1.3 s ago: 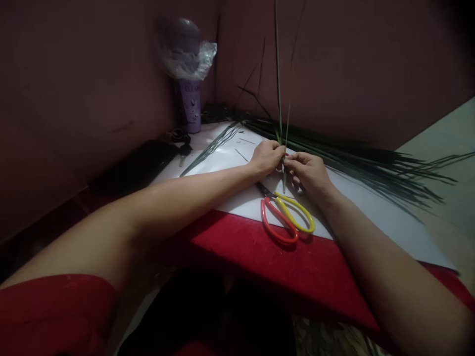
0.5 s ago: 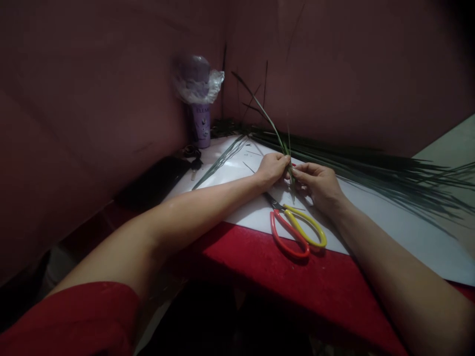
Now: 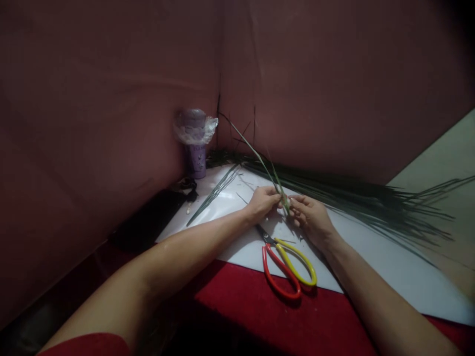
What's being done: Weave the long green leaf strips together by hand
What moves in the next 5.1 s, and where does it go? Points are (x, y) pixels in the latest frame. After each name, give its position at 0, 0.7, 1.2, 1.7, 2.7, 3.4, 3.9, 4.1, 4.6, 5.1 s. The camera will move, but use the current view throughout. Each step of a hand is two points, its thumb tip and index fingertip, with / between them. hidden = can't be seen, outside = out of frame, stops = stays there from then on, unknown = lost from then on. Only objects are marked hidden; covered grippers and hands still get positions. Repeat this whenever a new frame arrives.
woven green leaf strips: (285, 202) (288, 204) (287, 197) (297, 197) (280, 187) (274, 187) (274, 186) (276, 187) stops
left hand: (282, 197)/(281, 201) (289, 202)/(286, 197) (287, 202)/(292, 194) (295, 205)/(290, 208) (280, 196)/(280, 194) (284, 185)/(275, 183) (282, 181)/(276, 180) (286, 181)/(281, 180) (279, 176)/(280, 184) (281, 176)/(285, 184)
right hand: (289, 200)/(289, 200) (290, 197)/(293, 200) (292, 193)/(295, 197) (311, 184)/(313, 189) (298, 204)/(285, 194) (281, 209)/(266, 199) (274, 202)/(274, 211) (272, 204)/(274, 215) (282, 196)/(283, 207) (274, 194)/(270, 197)

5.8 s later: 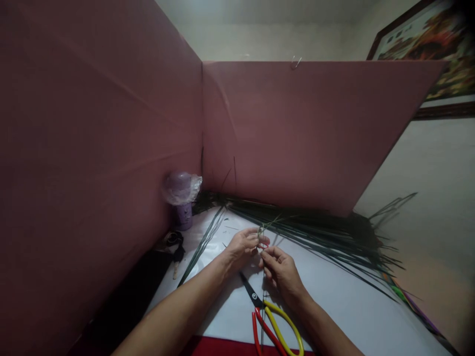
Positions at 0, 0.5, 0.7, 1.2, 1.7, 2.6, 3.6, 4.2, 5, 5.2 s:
left hand: (263, 242)/(262, 231) (263, 238)/(263, 242) (262, 240)/(264, 243) (263, 246)/(263, 241) (266, 246)/(262, 240) (267, 244)/(263, 239) (239, 225)/(245, 216) (256, 237)/(257, 232) (265, 240)/(259, 236) (266, 240)/(259, 235)
right hand: (262, 250)/(263, 260) (260, 253)/(262, 261) (259, 254)/(262, 262) (258, 254)/(262, 264) (262, 251)/(266, 257) (264, 250)/(268, 260) (271, 253)/(273, 260) (266, 258)/(267, 262) (263, 254)/(265, 256) (264, 252)/(268, 257)

